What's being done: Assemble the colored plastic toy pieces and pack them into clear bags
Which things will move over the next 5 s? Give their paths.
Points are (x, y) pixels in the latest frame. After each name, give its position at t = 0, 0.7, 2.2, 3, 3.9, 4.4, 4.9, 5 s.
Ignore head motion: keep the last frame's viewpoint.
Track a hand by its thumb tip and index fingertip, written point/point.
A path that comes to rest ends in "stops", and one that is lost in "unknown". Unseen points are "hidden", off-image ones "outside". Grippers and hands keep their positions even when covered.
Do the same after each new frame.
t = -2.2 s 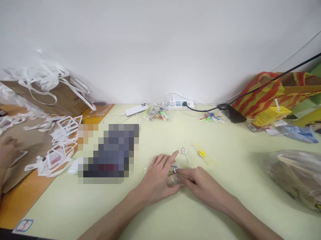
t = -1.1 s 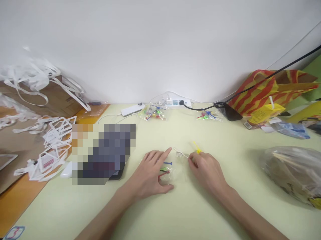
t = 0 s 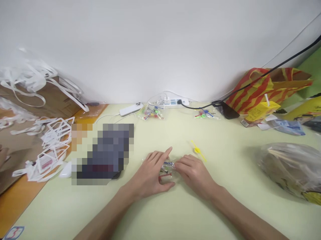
clear bag of toy pieces: (164, 169) (164, 166) (167, 167) (169, 170) (175, 171) (186, 189) (178, 181) (178, 180)
yellow plastic spinner arrow: (197, 151) (197, 151) (173, 163) (171, 166) (174, 167) (180, 182) (173, 177) (172, 176)
left hand: (171, 183)/(173, 148) (171, 179)/(174, 148) (172, 188)/(172, 148) (174, 179)/(171, 147) (168, 160)/(167, 165) (172, 165)/(169, 167) (166, 158)/(163, 161) (166, 158)/(162, 160)
right hand: (177, 167)/(174, 172) (185, 162)/(183, 165) (188, 162)/(182, 166) (181, 163)/(178, 169) (207, 143)/(192, 140) (185, 157)/(180, 157) (184, 157)/(183, 158) (185, 157)/(183, 158)

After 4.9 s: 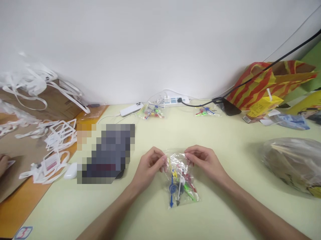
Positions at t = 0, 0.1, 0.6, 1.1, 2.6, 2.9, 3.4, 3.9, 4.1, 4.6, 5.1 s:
clear bag of toy pieces: (181, 179) (180, 178) (176, 178) (176, 175) (178, 175) (178, 175) (176, 182) (176, 195) stops
yellow plastic spinner arrow: (175, 175) (174, 174) (172, 172) (172, 169) (173, 169) (173, 170) (170, 177) (171, 187) (171, 188) stops
left hand: (168, 157)/(164, 160) (168, 156)/(163, 159) (164, 155)/(162, 155) (159, 155)/(166, 158) (166, 155)/(164, 158) (166, 155)/(164, 158) (172, 162)/(171, 166) (176, 170)/(177, 172) (175, 173)/(177, 174) (172, 175)/(175, 175) (172, 175)/(175, 175)
right hand: (186, 155)/(185, 156) (186, 155)/(184, 156) (189, 156)/(184, 157) (192, 153)/(186, 158) (187, 154)/(187, 151) (185, 156)/(185, 161) (181, 164)/(180, 166) (178, 171)/(178, 175) (179, 172)/(178, 176) (179, 176)/(178, 178) (181, 177)/(179, 178)

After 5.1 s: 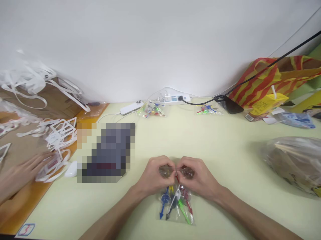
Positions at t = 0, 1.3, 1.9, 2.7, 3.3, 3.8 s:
clear bag of toy pieces: (177, 197) (174, 186) (184, 170) (204, 119) (208, 115) (206, 116)
yellow plastic spinner arrow: (172, 189) (169, 178) (178, 166) hidden hidden hidden
left hand: (172, 175)/(175, 174) (167, 163)/(169, 165) (165, 154)/(166, 153) (162, 153)/(166, 154) (163, 130)/(163, 125) (165, 127)/(165, 119)
right hand: (181, 176)/(179, 177) (188, 167)/(187, 168) (193, 149)/(194, 152) (208, 135)/(205, 127) (194, 134)/(194, 125) (191, 140)/(187, 139)

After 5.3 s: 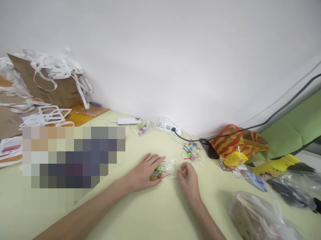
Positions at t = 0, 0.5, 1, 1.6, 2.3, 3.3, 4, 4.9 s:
clear plastic bag: (164, 171) (162, 174) (162, 170) (172, 168) (137, 141) (159, 153) (152, 152) (152, 152)
yellow plastic spinner arrow: (154, 177) (155, 180) (153, 174) (155, 177) (156, 185) (154, 189) (151, 188) (153, 178)
round yellow spinner base: hidden (155, 180) (153, 174) (155, 177) (157, 184) hidden (151, 190) (152, 183)
blue plastic spinner arrow: hidden (159, 165) (160, 161) (172, 175) (167, 176) stops
green plastic spinner arrow: (159, 169) (160, 172) (161, 169) (178, 188) stops
red plastic spinner arrow: (161, 177) (161, 182) (161, 178) (186, 206) stops
left hand: (161, 179)/(167, 159) (154, 189)/(162, 159) (158, 171)/(157, 149) (170, 168)/(169, 155) (141, 140)/(136, 130) (153, 158)/(159, 149) (148, 187)/(152, 189) (152, 189)/(154, 182)
right hand: (178, 169)/(179, 171) (180, 172)/(175, 171) (186, 168)/(183, 165) (185, 168)/(181, 166) (182, 168)/(178, 167) (162, 187)/(161, 193) (160, 191)/(151, 191) (158, 192)/(155, 198)

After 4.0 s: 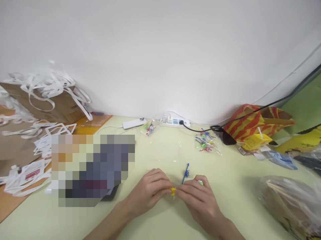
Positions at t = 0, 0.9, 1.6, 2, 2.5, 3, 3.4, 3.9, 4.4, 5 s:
yellow plastic spinner arrow: (173, 191) (174, 181) (176, 185) (176, 186) (198, 173) (174, 185) (165, 189) (163, 193) stops
round yellow spinner base: (173, 191) (173, 184) (175, 187) (174, 188) (159, 174) (161, 181) (156, 184) (156, 187) stops
blue plastic spinner arrow: (186, 173) (186, 173) (186, 173) (186, 173) (186, 173) (186, 173) (186, 173) (186, 173) (183, 177) (181, 180)
left hand: (171, 190)/(175, 191) (175, 191)/(175, 184) (175, 192)/(177, 190) (172, 192)/(177, 188) (158, 176)/(163, 175) (158, 184)/(165, 181) (154, 187)/(158, 185) (166, 193)/(167, 189) (165, 195)/(167, 192) (164, 203)/(161, 192)
right hand: (184, 193)/(174, 195) (182, 193)/(180, 201) (181, 190)/(180, 198) (180, 191)/(181, 201) (197, 178)/(198, 187) (178, 187)/(177, 197) (164, 190)/(168, 201) (190, 174)/(189, 172) (187, 178)/(183, 176) (187, 184)/(182, 178)

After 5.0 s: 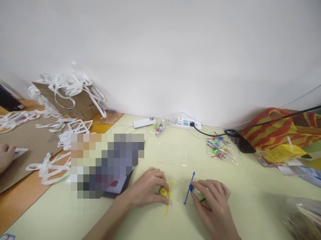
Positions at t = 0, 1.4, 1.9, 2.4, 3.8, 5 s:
blue plastic spinner arrow: (191, 187) (186, 194) (189, 195) (186, 196) (188, 206) (184, 206)
left hand: (172, 209)/(169, 196) (182, 199)/(185, 191) (185, 199)/(185, 193) (185, 199)/(187, 197) (184, 207)/(190, 201) (175, 194)/(184, 207)
right hand: (197, 193)/(192, 186) (188, 202)/(184, 194) (191, 203)/(184, 202) (193, 204)/(186, 205) (212, 194)/(210, 195) (212, 185)/(210, 191)

